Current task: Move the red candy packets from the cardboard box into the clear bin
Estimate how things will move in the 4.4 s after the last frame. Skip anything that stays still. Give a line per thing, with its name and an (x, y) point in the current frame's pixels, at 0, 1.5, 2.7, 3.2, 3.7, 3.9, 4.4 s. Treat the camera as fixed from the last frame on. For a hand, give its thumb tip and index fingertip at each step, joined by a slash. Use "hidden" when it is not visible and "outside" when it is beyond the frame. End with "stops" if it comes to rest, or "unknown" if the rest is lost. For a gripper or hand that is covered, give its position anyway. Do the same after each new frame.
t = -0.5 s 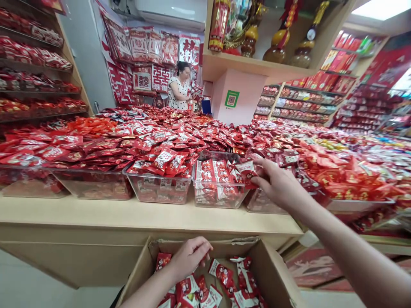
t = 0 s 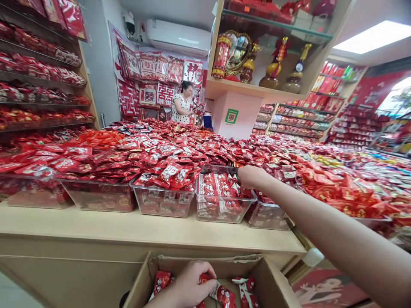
red and white candy packet: hidden (207, 285) (214, 276) (220, 266) (240, 183) hidden hidden
left hand: (215, 282)/(217, 282) (210, 300)/(220, 255) (220, 291)/(214, 278) (219, 281)/(216, 269) (212, 280)/(214, 277) (211, 282)/(215, 280) (210, 283)/(215, 281)
right hand: (247, 181)/(240, 180) (217, 281)/(214, 287) (223, 277)/(221, 272) (231, 264)/(229, 268) (245, 182)/(245, 183) (243, 188)/(241, 186) (239, 189)/(236, 183)

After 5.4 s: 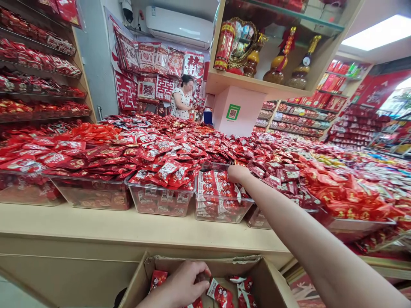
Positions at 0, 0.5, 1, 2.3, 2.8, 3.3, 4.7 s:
red and white candy packet: hidden hidden hidden hidden hidden (207, 288) (221, 268)
red and white candy packet: hidden hidden hidden hidden hidden (194, 285) (203, 276)
right hand: (228, 177)/(230, 175) (229, 182)/(229, 177) (228, 186)/(228, 183) unknown

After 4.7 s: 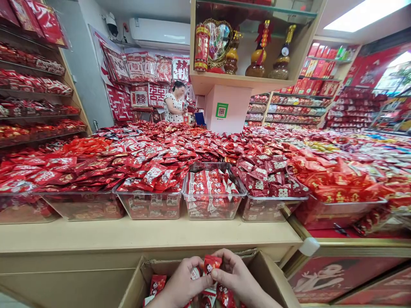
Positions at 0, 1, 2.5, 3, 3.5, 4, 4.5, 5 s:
red and white candy packet: (212, 265) (209, 270) (198, 170) hidden hidden hidden hidden hidden
red and white candy packet: (195, 275) (191, 288) (190, 271) (192, 273) (193, 274) (195, 265) (204, 252) (205, 255)
left hand: (214, 277)/(210, 275) (209, 261)/(208, 268) (205, 269)/(203, 275) unknown
right hand: (213, 274)/(213, 266) (216, 258)/(216, 267) (199, 166)/(201, 168) (202, 172)/(203, 170) (202, 165)/(203, 165) (200, 267)/(201, 264) (212, 248)/(215, 255) (214, 249)/(211, 254)

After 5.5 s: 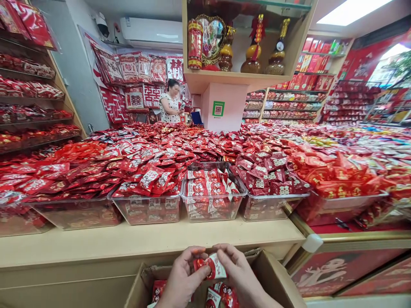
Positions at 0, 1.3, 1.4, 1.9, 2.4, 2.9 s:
left hand: (208, 267)/(204, 250) (204, 279)/(212, 276) stops
right hand: (216, 254)/(211, 252) (193, 183)/(197, 177) (194, 184)/(196, 179) (194, 183)/(196, 179) (203, 169)/(208, 161) (199, 172)/(202, 175)

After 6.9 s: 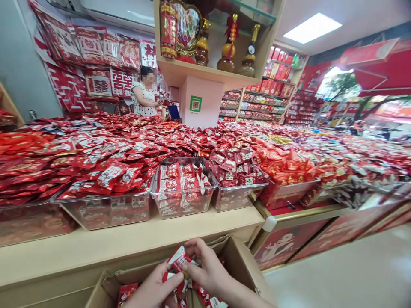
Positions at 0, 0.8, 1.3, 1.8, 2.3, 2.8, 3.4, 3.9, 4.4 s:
red and white candy packet: (168, 277) (173, 273) (177, 269) (177, 254) (180, 251) (179, 257) (170, 258) (177, 263) (171, 272)

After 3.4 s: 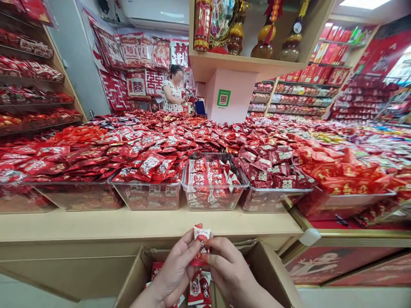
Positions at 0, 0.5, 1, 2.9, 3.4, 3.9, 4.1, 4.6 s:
red and white candy packet: (200, 246) (206, 252) (201, 259) hidden hidden hidden hidden hidden
red and white candy packet: hidden hidden hidden hidden (212, 278) (209, 259) (198, 281) (197, 298)
red and white candy packet: hidden hidden hidden hidden hidden (227, 277) (224, 261) (214, 257)
left hand: (199, 239)/(205, 228) (208, 251)/(212, 238) (203, 246)/(206, 247) unknown
right hand: (215, 265)/(202, 261) (212, 249)/(211, 248) (204, 257)/(208, 262) unknown

